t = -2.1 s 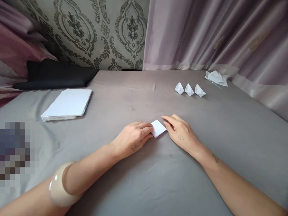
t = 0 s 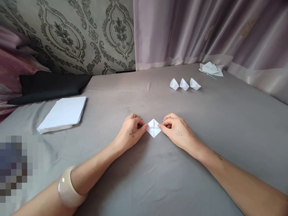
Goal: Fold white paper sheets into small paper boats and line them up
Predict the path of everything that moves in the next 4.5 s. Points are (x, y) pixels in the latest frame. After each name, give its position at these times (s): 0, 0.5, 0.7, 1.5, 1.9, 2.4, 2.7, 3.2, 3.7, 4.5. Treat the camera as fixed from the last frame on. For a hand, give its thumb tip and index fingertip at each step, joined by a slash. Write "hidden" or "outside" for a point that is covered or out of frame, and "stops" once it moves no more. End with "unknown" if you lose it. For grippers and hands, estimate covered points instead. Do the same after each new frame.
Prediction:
small folded white paper: (153, 128) (154, 128) (155, 128) (152, 128) (152, 128) (152, 128) (152, 128) (155, 137) (159, 147) (155, 125)
left hand: (147, 125)/(145, 129) (146, 125)/(148, 123) (146, 127)/(154, 129) (140, 130)/(148, 129) (141, 133)/(143, 133) (140, 133)/(145, 134) (136, 129)/(143, 125) (141, 134)/(147, 124) (157, 147)/(156, 132) (149, 127)/(150, 128)
right hand: (160, 124)/(165, 134) (162, 124)/(168, 129) (165, 124)/(166, 126) (163, 134)/(150, 128) (158, 136)/(148, 128) (153, 127)/(154, 133) (154, 125)/(149, 120) (157, 132)/(156, 127) (163, 142)/(164, 142) (155, 128)/(156, 128)

